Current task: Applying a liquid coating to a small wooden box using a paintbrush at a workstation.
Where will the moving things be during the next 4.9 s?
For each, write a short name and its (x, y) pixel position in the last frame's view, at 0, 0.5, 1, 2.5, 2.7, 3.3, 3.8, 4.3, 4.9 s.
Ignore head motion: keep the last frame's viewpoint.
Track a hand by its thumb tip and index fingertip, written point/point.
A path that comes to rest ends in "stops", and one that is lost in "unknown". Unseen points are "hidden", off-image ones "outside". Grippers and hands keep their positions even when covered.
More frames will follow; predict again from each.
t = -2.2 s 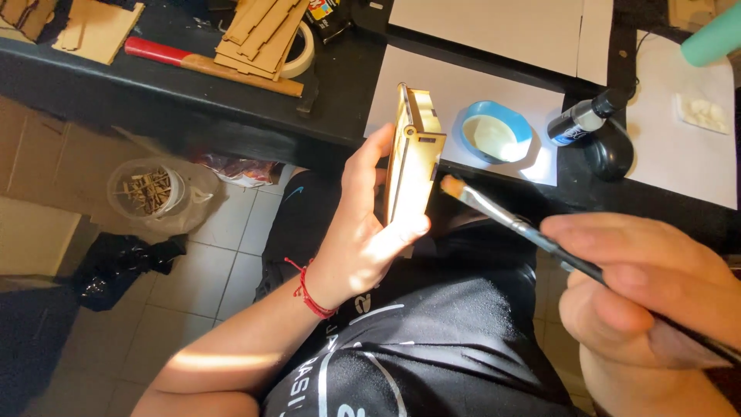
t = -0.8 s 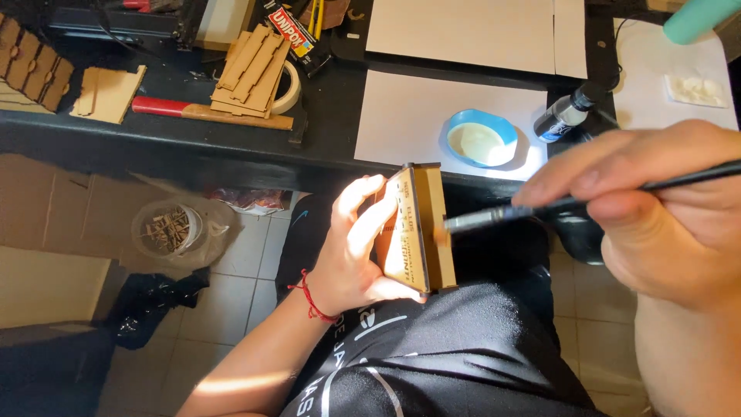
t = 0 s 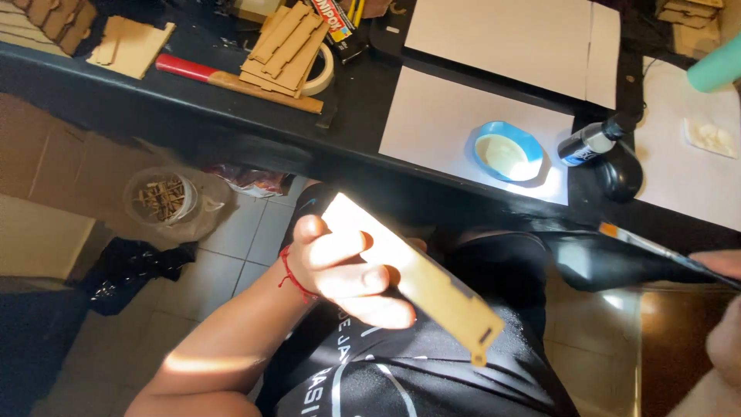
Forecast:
small wooden box: (415, 276) (406, 294) (429, 273) (365, 137) (381, 140) (383, 151) (373, 162) (378, 165) (426, 186)
black-handled paintbrush: (689, 264) (661, 306) (617, 373) hidden (594, 218) (530, 258) (546, 315) (607, 229) (628, 201)
left hand: (408, 239)/(383, 301) (418, 246)/(383, 309) (418, 290)/(430, 304) (261, 157)/(377, 89) (274, 159)/(389, 89) (332, 177)/(384, 115) (339, 222)/(409, 133) (316, 199)/(443, 126) (355, 168)/(478, 186)

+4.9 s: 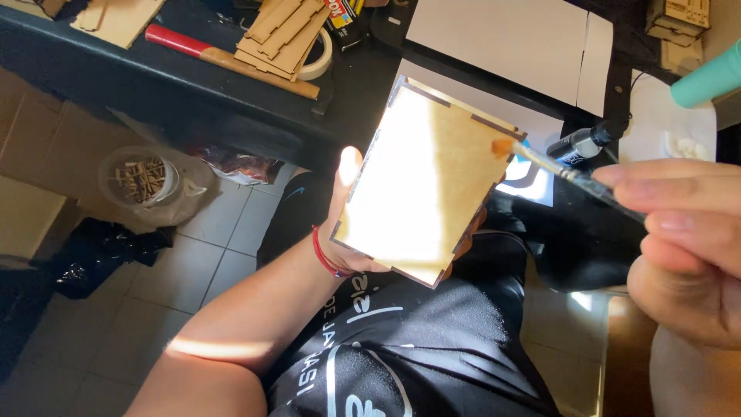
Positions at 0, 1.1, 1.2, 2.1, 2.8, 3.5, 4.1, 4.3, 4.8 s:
small wooden box: (426, 182) (434, 197) (439, 188) (421, 187) (419, 214) (429, 232) (417, 233) (416, 235) (363, 162)
black-handled paintbrush: (625, 206) (482, 189) (396, 280) (487, 294) (629, 258) (628, 287) (627, 291) (630, 284) (714, 258)
left hand: (356, 159)/(477, 185) (375, 163)/(467, 198) (379, 164)/(460, 197) (361, 149)/(475, 184) (375, 203)/(462, 218) (388, 252)/(422, 223) (361, 225)/(392, 229) (346, 218)/(361, 209) (368, 205)/(351, 206)
right hand: (655, 273)/(648, 243) (492, 258)/(489, 238) (450, 337)/(426, 318) (544, 361)/(532, 336) (657, 263)/(652, 252) (597, 286)/(612, 264) (627, 306)/(638, 285) (610, 275)/(611, 258) outside/(740, 281)

